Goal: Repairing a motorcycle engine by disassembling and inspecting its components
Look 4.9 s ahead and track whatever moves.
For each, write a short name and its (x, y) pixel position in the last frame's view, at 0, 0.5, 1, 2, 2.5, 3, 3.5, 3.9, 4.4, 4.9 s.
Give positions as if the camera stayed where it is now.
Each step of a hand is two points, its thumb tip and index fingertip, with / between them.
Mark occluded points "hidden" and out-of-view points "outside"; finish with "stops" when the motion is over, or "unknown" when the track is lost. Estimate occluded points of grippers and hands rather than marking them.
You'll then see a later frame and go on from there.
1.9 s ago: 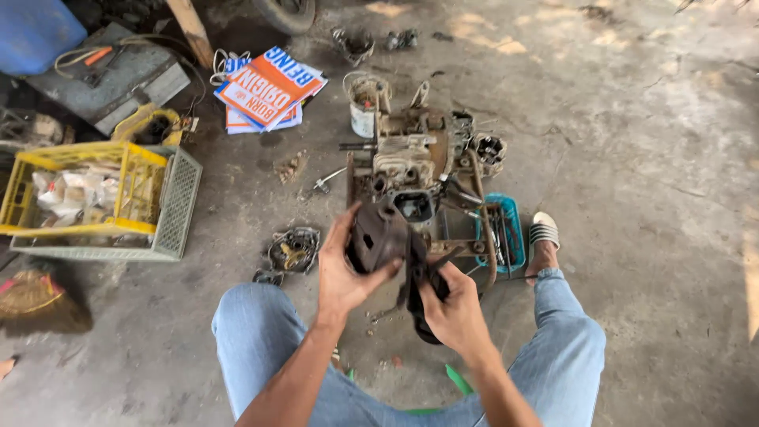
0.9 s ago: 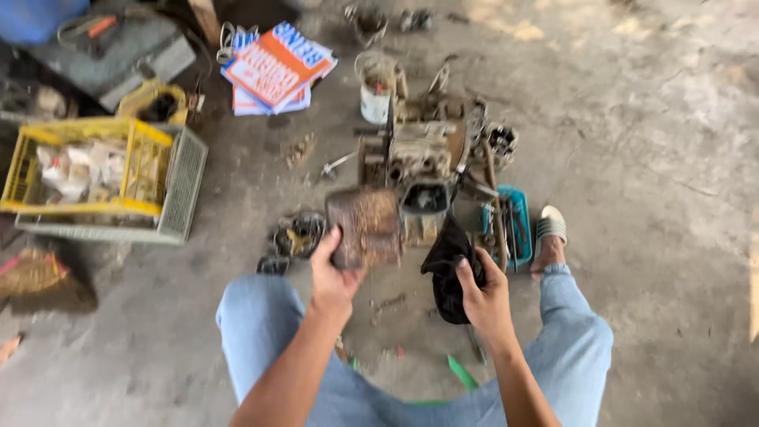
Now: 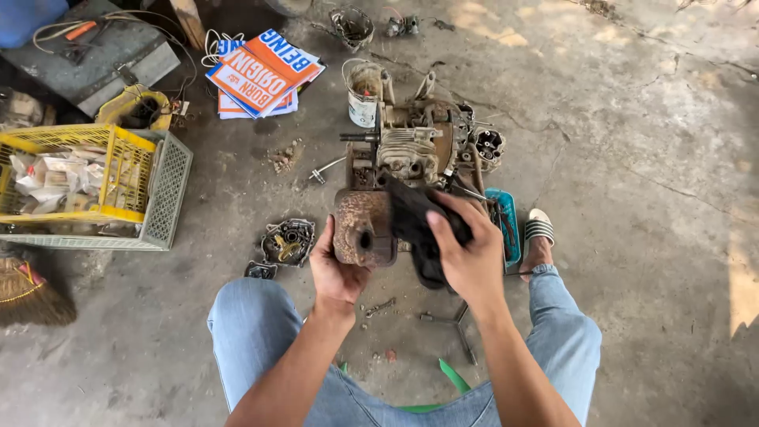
rusty brown muffler: (364, 228) (356, 221) (366, 246) (369, 253) (372, 254) (400, 255) (386, 245) (410, 253) (410, 250) (402, 245)
black rag: (425, 228) (433, 251) (402, 247) (403, 240) (435, 281) (451, 246) (436, 285) (441, 296) (448, 286) (502, 248)
left hand: (328, 211)/(356, 204) (328, 216)/(353, 201) (348, 229)/(379, 222) (361, 222)/(352, 212) (358, 247)/(365, 210) (409, 307)/(402, 231) (404, 283)/(380, 222) (424, 303)/(396, 208) (408, 267)/(389, 227) (411, 276)/(393, 219)
right hand: (430, 219)/(431, 200) (438, 242)/(436, 238) (404, 269)/(393, 254) (416, 248)/(406, 233) (436, 269)/(432, 259) (427, 282)/(450, 219) (447, 308)/(429, 274) (460, 256)/(453, 245) (438, 289)/(455, 260) (453, 248)/(464, 222)

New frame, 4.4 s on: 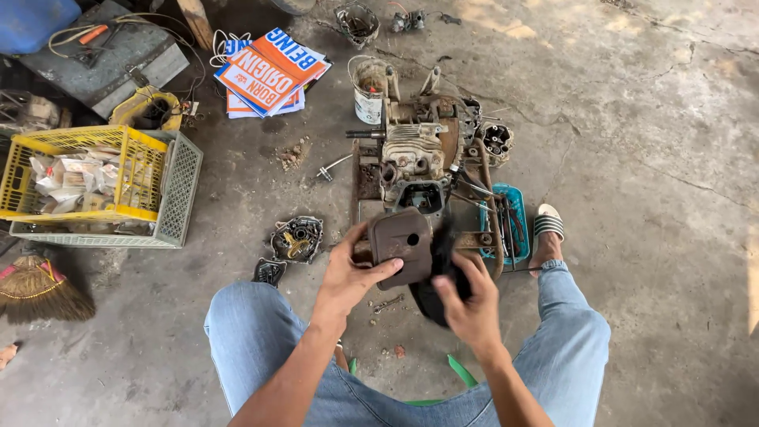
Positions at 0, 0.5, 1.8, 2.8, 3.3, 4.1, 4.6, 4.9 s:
rusty brown muffler: (401, 248) (391, 243) (375, 270) (369, 265) (371, 264) (350, 230) (353, 240) (342, 224)
black rag: (439, 282) (487, 242) (460, 265) (477, 245) (407, 258) (382, 288) (394, 254) (390, 299)
left hand: (399, 265)/(380, 226) (401, 274)/(381, 218) (377, 268)/(374, 235) (375, 256)/(370, 229) (376, 255)/(374, 226) (317, 227)/(339, 218) (324, 224)/(338, 217) (310, 219)/(320, 210)
right hand: (428, 286)/(445, 257) (440, 244)/(450, 218) (465, 246)/(470, 239) (398, 242)/(387, 237) (397, 240)/(402, 227) (389, 270)/(381, 262) (385, 223)/(386, 219) (386, 287)/(387, 281)

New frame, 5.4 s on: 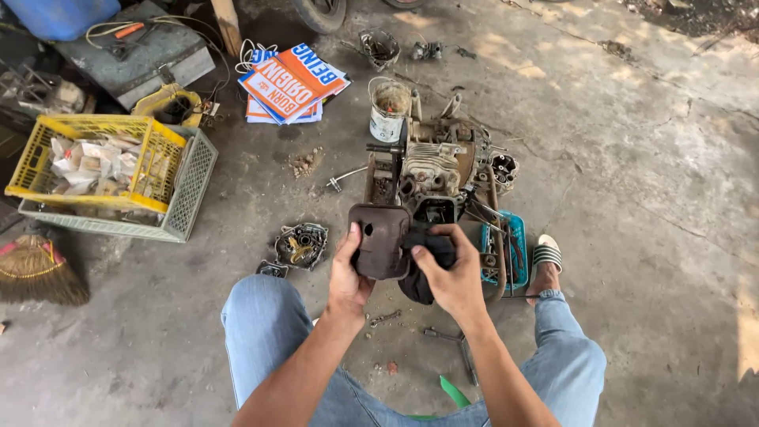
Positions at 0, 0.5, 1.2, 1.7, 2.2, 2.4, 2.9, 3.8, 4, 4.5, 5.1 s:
rusty brown muffler: (379, 242) (380, 243) (379, 244) (387, 255) (387, 250) (387, 252) (385, 251) (389, 258) (385, 247) (385, 232) (360, 224)
black rag: (425, 261) (428, 251) (429, 251) (462, 297) (430, 290) (434, 285) (428, 290) (441, 279) (450, 247) (427, 296) (436, 289)
left hand: (354, 230)/(365, 225) (355, 228)/(363, 218) (357, 225)/(361, 208) (373, 235)/(376, 214) (359, 226)/(369, 215) (362, 232)/(371, 215) (360, 231)/(369, 215) (375, 233)/(377, 217) (372, 230)/(372, 217) (365, 232)/(369, 226) (341, 227)/(340, 219)
right hand: (412, 256)/(422, 238) (413, 234)/(432, 229) (416, 232)/(415, 227) (464, 244)/(465, 242) (420, 273)/(425, 258) (434, 258)/(435, 249) (420, 269)/(419, 261) (433, 240)/(431, 234) (450, 218)/(452, 211) (436, 239)/(443, 227) (421, 286)/(417, 278)

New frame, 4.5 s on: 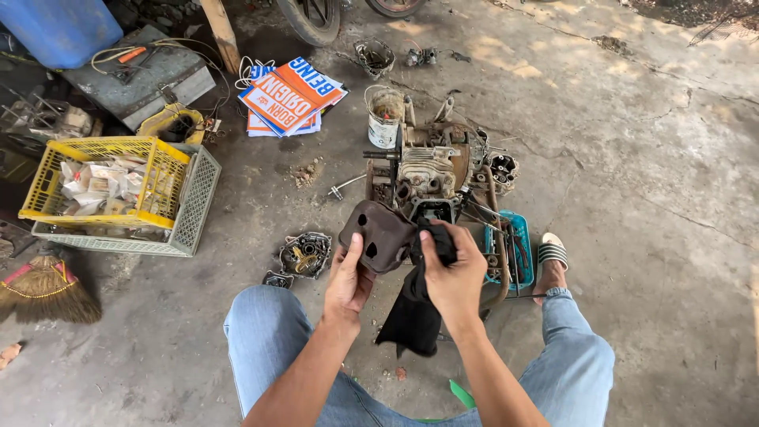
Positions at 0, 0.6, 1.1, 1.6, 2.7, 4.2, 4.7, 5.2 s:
rusty brown muffler: (377, 236) (352, 229) (390, 257) (394, 264) (372, 241) (356, 230) stops
black rag: (417, 297) (428, 290) (443, 272) (450, 276) (416, 271) (429, 260) (379, 297) (372, 283)
left hand: (357, 236)/(362, 230) (334, 232)/(334, 225) (398, 276)/(380, 240) (402, 291)/(384, 245) (395, 239)/(365, 235) (359, 218)/(343, 230) (369, 223)/(345, 233) (371, 226)/(345, 232)
right hand: (423, 240)/(430, 228) (413, 287)/(408, 279) (438, 250)/(436, 241) (437, 246)/(435, 239) (409, 263)/(408, 253) (417, 269)/(434, 259) (393, 263)/(382, 248) (389, 278)/(368, 265)

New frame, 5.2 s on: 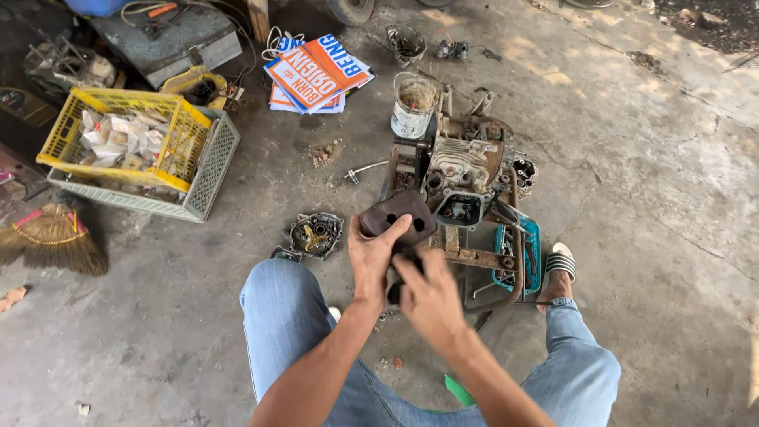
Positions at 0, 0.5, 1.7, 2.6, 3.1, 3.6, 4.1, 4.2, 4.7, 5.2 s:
rusty brown muffler: (396, 221) (396, 224) (407, 231) (392, 220) (385, 222) (375, 217) (383, 209) (418, 226) (425, 257) (358, 210)
black rag: (404, 273) (445, 230) (444, 257) (460, 308) (448, 278) (466, 313) (448, 319) (463, 309) (459, 317) (450, 337)
left hand: (414, 215)/(384, 218) (372, 209)/(385, 225) (426, 233)/(388, 208) (408, 224)/(375, 214) (350, 207)/(379, 209) (372, 218)/(353, 219) (385, 219)/(352, 193) (434, 253)/(397, 189) (434, 300)/(417, 219) (376, 207)/(338, 194)
right hand: (421, 270)/(403, 254) (432, 229)/(440, 209) (445, 275)/(437, 261) (495, 238)/(471, 271) (461, 240)/(437, 220) (435, 274)/(447, 295) (434, 293)/(429, 276) (471, 262)/(456, 258) (445, 284)/(455, 300) (458, 305)/(455, 314)

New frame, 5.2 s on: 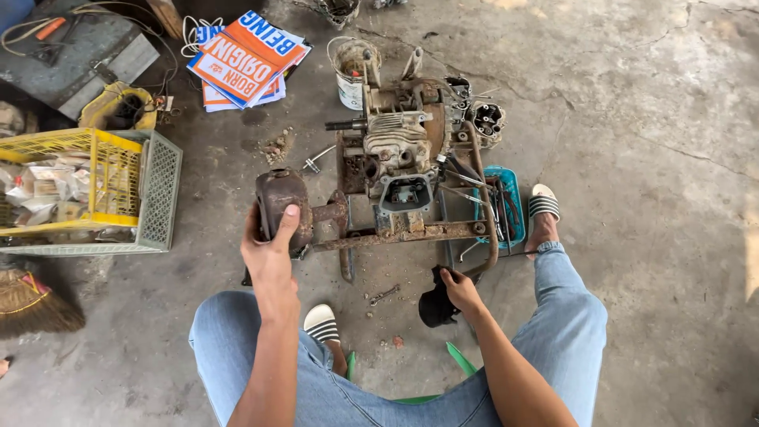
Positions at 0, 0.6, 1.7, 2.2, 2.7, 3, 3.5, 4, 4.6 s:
rusty brown muffler: (286, 210) (267, 215) (257, 182) (282, 186) (295, 191) (295, 190) (302, 198) (314, 187) (339, 142)
black rag: (438, 301) (410, 284) stops
left hand: (300, 204)/(263, 197) (282, 213)/(251, 207) (241, 176)/(246, 171) (273, 183)/(263, 160) (292, 240)/(263, 154) (294, 241)/(273, 159) (309, 215)/(277, 170) (251, 188)/(268, 166) (282, 174)/(287, 126)
right hand: (439, 268)/(439, 277) (414, 276)/(415, 263) (452, 238)/(449, 230) (373, 219)/(374, 188) (358, 219)/(357, 218) (352, 224)/(353, 222) (332, 230)/(338, 190) (350, 209)/(334, 191) (355, 149)/(394, 154)

